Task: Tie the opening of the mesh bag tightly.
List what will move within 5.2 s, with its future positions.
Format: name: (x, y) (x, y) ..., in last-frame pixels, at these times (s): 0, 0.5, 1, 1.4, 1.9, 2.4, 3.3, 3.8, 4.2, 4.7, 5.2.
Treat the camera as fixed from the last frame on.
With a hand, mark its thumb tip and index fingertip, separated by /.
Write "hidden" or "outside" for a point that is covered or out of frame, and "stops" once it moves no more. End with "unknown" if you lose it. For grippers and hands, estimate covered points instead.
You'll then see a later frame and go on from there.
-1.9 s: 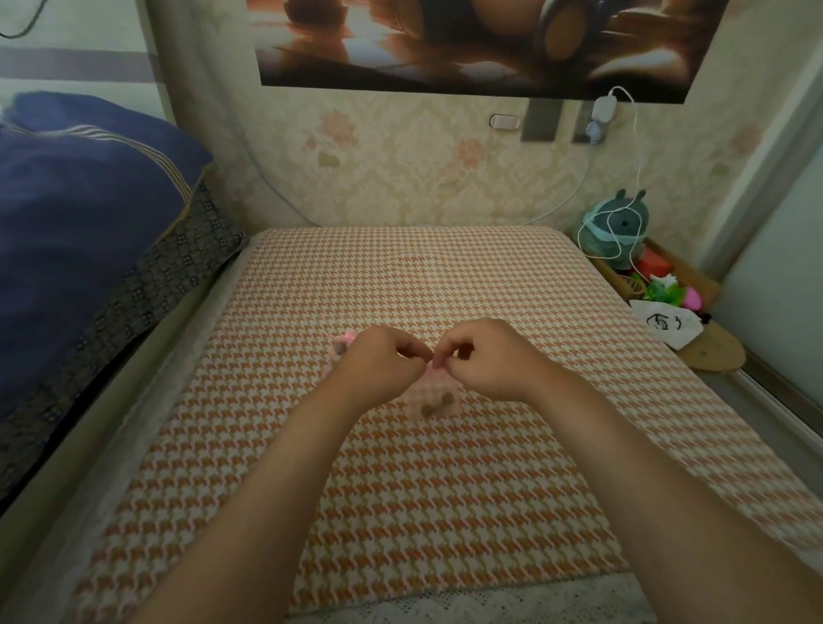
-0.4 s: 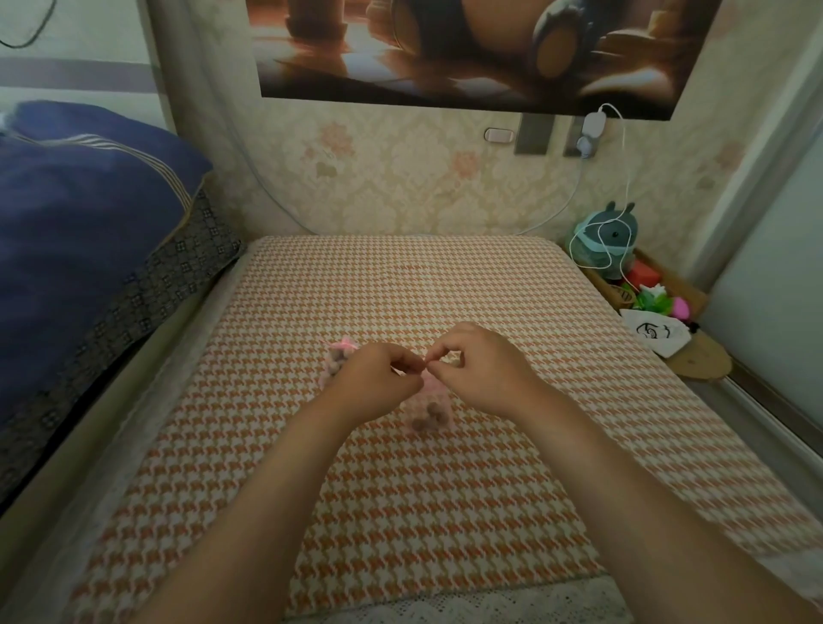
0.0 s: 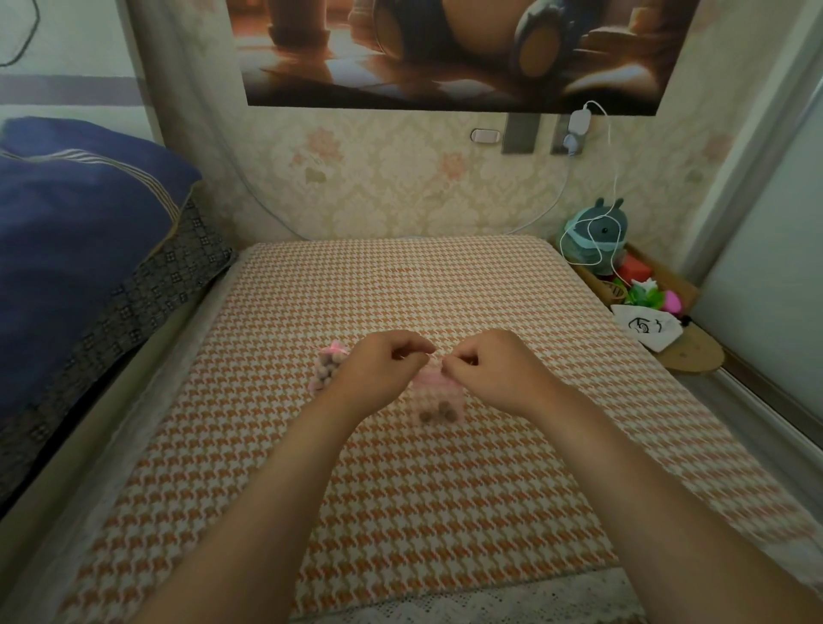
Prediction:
pink mesh drawstring bag: (437, 398) (479, 394) (478, 393) (477, 393) (479, 396) (483, 396) (457, 389) (458, 393) (455, 389) (477, 383) (474, 382)
left hand: (423, 354)/(433, 349) (433, 368)/(452, 373) (444, 369)/(451, 368) (450, 366)/(449, 365) (489, 353)/(484, 350) (472, 355)/(458, 381) (446, 362)/(456, 352) (446, 360)/(461, 353) (447, 359)/(459, 348) (436, 365)/(456, 353) (449, 366)/(456, 366)
right hand: (445, 360)/(476, 385) (489, 358)/(510, 386) (480, 357)/(475, 380) (485, 363)/(474, 373) (494, 362)/(474, 368) (490, 364)/(474, 370) (502, 379)/(495, 378) (455, 355)/(456, 350) (462, 355)/(464, 372) (486, 355)/(481, 372) (485, 353)/(475, 364)

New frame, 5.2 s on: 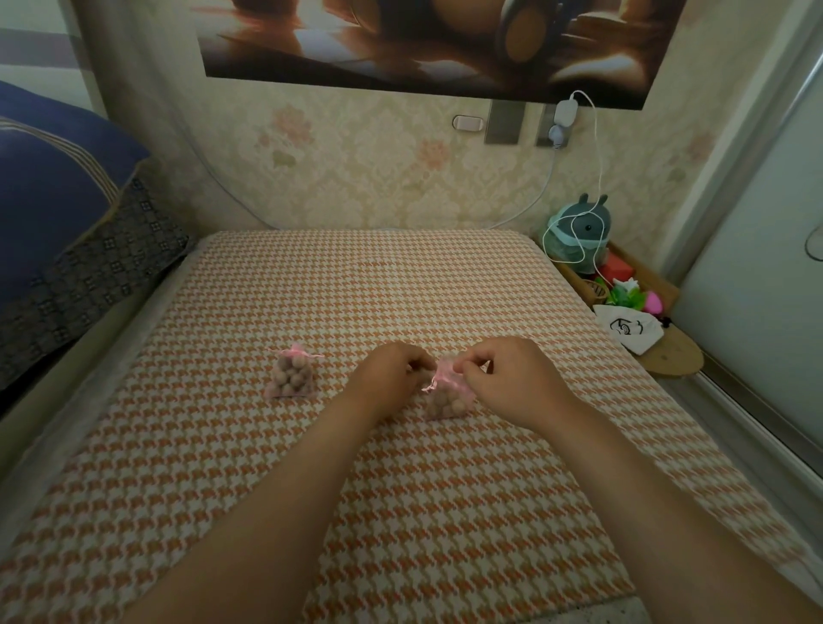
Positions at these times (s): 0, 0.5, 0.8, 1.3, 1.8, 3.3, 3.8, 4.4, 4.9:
pink mesh drawstring bag: (449, 391) (453, 395) (457, 397) (449, 392) (433, 396) (473, 400) stops
left hand: (423, 371)/(431, 371) (465, 351)/(463, 349) (461, 360)/(465, 354) (427, 357)/(446, 362) (425, 368)/(435, 360) (419, 371)/(436, 361) (442, 386)/(443, 382) (444, 386)/(454, 378) (491, 359)/(491, 356)
right hand: (462, 359)/(451, 371) (469, 362)/(457, 379) (475, 363)/(459, 371) (504, 347)/(486, 344) (488, 377)/(476, 374) (489, 365)/(493, 386) (479, 358)/(470, 379) (484, 357)/(479, 380) (497, 361)/(493, 386)

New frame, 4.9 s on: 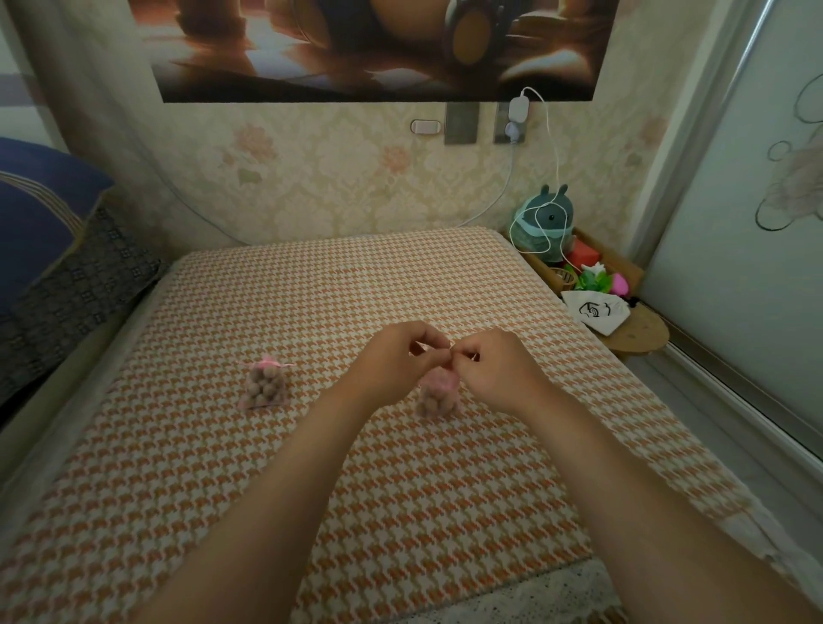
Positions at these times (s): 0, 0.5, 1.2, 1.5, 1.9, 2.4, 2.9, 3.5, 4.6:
pink mesh drawstring bag: (438, 392) (437, 391) (380, 398) (380, 395) (377, 401) (376, 393) (377, 393) (373, 399) (425, 386)
left hand: (447, 352)/(448, 350) (412, 360)/(429, 356) (366, 365)/(385, 367) (363, 366)/(381, 358) (366, 369)/(382, 358) (367, 363)/(377, 353) (364, 364)/(375, 353) (356, 374)/(376, 359) (399, 370)/(419, 377)
right hand: (456, 354)/(454, 378) (443, 352)/(428, 362) (436, 377)/(429, 368) (419, 350)/(418, 342) (371, 367)/(371, 358) (414, 351)/(404, 350) (407, 361)/(404, 352) (362, 362)/(363, 367) (439, 354)/(418, 359)

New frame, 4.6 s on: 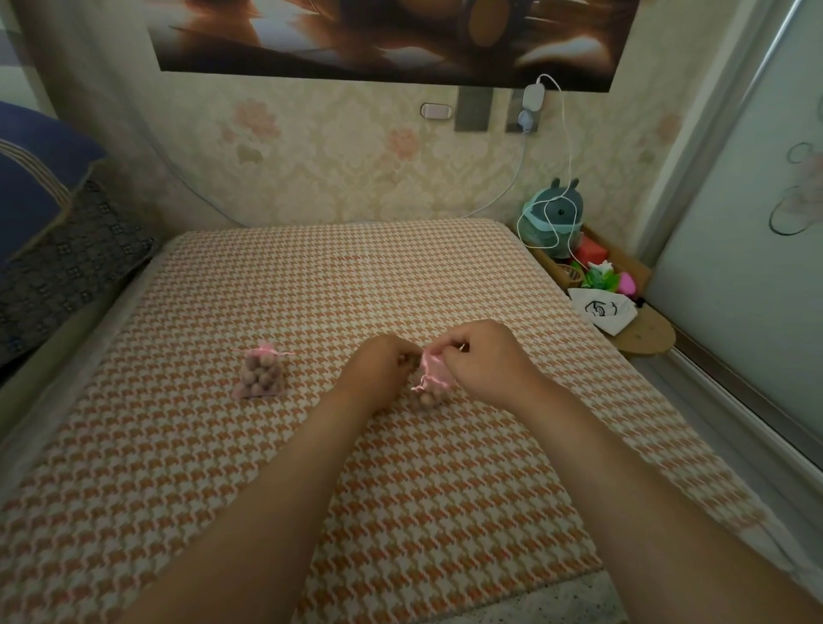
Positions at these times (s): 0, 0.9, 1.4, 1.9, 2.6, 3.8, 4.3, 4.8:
pink mesh drawstring bag: (432, 382) (432, 386) (408, 376) (379, 388) (373, 392) (379, 377) stops
left hand: (403, 363)/(424, 371) (442, 358)/(441, 351) (395, 346)/(404, 356) (371, 360)/(384, 355) (356, 367)/(379, 356) (365, 349)/(375, 337) stops
right hand: (448, 348)/(425, 353) (445, 353)/(426, 360) (452, 335)/(431, 328) (430, 367)/(420, 365) (363, 357)/(362, 351) (416, 368)/(404, 367) (365, 343)/(363, 335) (384, 345)/(396, 375)

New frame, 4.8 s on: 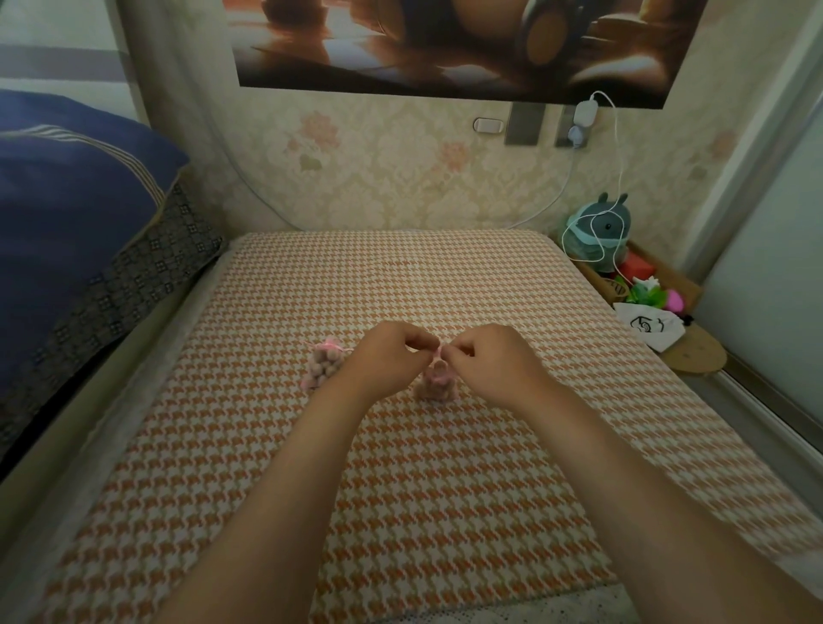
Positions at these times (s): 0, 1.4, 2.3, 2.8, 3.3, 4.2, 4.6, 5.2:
pink mesh drawstring bag: (437, 378) (503, 379) (445, 410) (445, 399) (434, 399) (438, 401) (436, 401) (420, 415)
left hand: (432, 348)/(439, 342) (490, 327)/(490, 317) (448, 380)/(451, 372) (462, 418)/(452, 377) (451, 409)/(446, 369) (441, 389)/(449, 385) (412, 385)/(414, 388) (370, 385)/(370, 414)
right hand: (446, 345)/(456, 375) (505, 342)/(494, 359) (456, 372)/(432, 380) (468, 373)/(442, 371) (438, 381)/(421, 379) (442, 383)/(436, 359) (456, 385)/(474, 397) (458, 389)/(471, 404)

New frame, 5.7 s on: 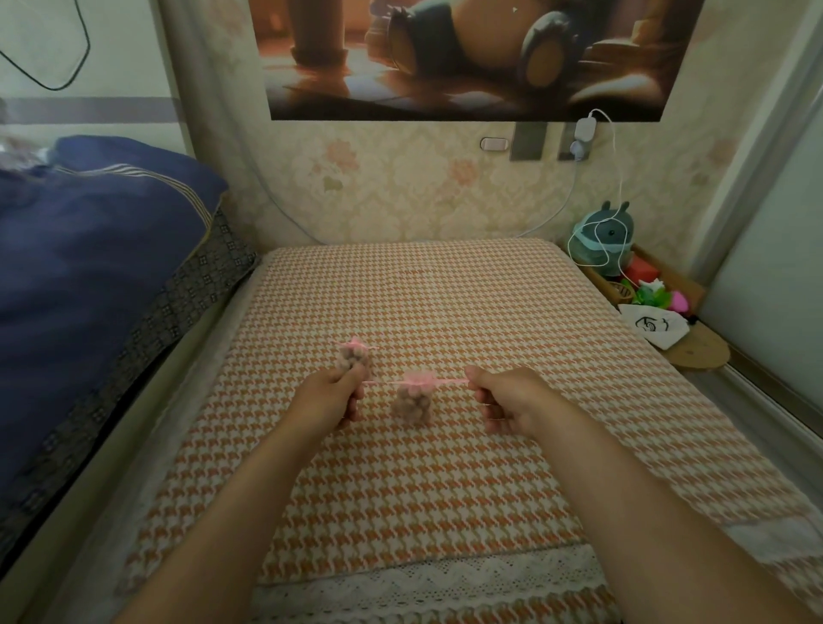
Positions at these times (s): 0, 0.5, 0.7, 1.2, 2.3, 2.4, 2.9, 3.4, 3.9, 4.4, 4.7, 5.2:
pink mesh drawstring bag: (414, 399) (409, 398) (406, 415) (407, 425) (412, 427) (410, 427) (412, 402) (412, 401) (408, 403) (409, 405) (411, 405) (412, 412)
left hand: (363, 362)/(363, 397) (367, 347)/(382, 368) (373, 350)/(380, 375) (411, 375)/(415, 396) (404, 366)/(408, 391) (399, 356)/(409, 392) (398, 389)/(399, 383) (410, 386)/(395, 386) (401, 380)/(401, 372) (404, 375)/(399, 352) (402, 374)/(407, 368) (416, 381)/(408, 348)
right hand: (463, 369)/(468, 391) (456, 374)/(458, 385) (462, 387)/(461, 391) (432, 384)/(426, 377) (397, 397)/(397, 389) (397, 397)/(405, 392) (426, 382)/(426, 391) (427, 379)/(431, 387) (410, 385)/(414, 392) (410, 385)/(409, 390) stops

